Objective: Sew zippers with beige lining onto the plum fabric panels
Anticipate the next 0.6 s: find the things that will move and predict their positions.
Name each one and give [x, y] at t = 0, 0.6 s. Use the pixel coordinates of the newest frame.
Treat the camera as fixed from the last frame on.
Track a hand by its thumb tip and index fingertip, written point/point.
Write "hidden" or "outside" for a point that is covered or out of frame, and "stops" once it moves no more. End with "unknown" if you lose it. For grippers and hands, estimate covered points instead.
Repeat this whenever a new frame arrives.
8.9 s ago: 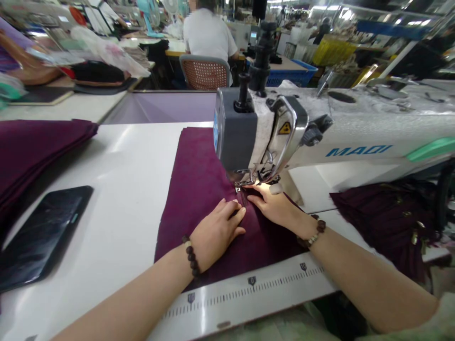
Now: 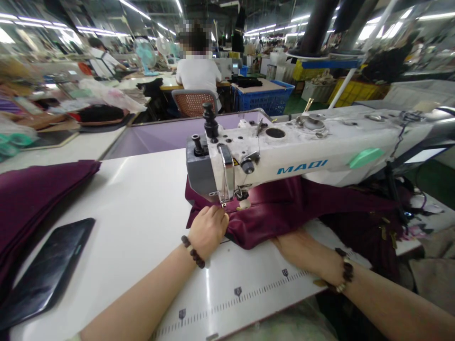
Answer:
left hand: [227, 218]/[229, 222] [238, 253]/[225, 221]
right hand: [270, 233]/[263, 230] [237, 225]/[231, 211]

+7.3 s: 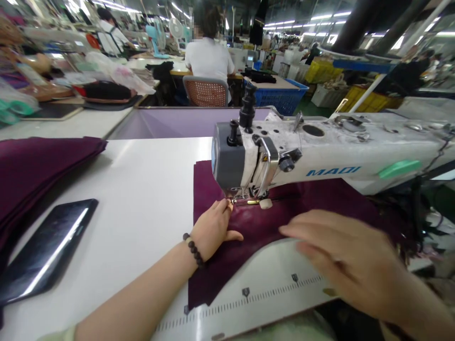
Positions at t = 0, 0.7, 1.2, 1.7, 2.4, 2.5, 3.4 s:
plum fabric panel with zipper: [284, 212] [282, 212] [283, 211] [282, 210] [282, 210] [284, 209] [265, 272]
right hand: [305, 240]/[286, 231] [246, 217]/[238, 203] [246, 217]/[237, 203] [246, 216]/[238, 203] [243, 214]/[239, 201] [244, 214]/[247, 201] [249, 234]/[241, 214]

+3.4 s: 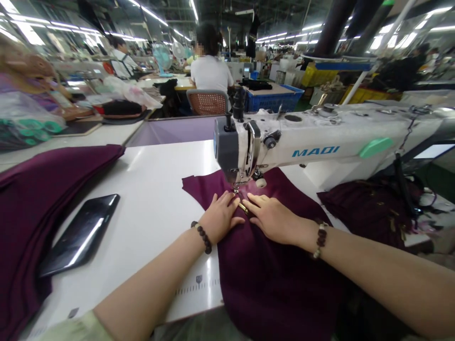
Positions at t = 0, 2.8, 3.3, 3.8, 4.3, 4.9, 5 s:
plum fabric panel with zipper: [267, 251] [275, 254] [273, 258] [273, 257] [269, 254] stops

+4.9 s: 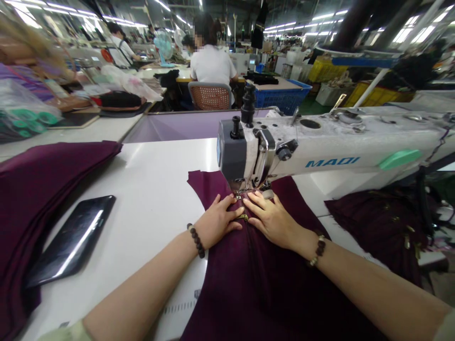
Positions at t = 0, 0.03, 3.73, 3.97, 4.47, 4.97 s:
plum fabric panel with zipper: [267, 260] [267, 261] [254, 232] stops

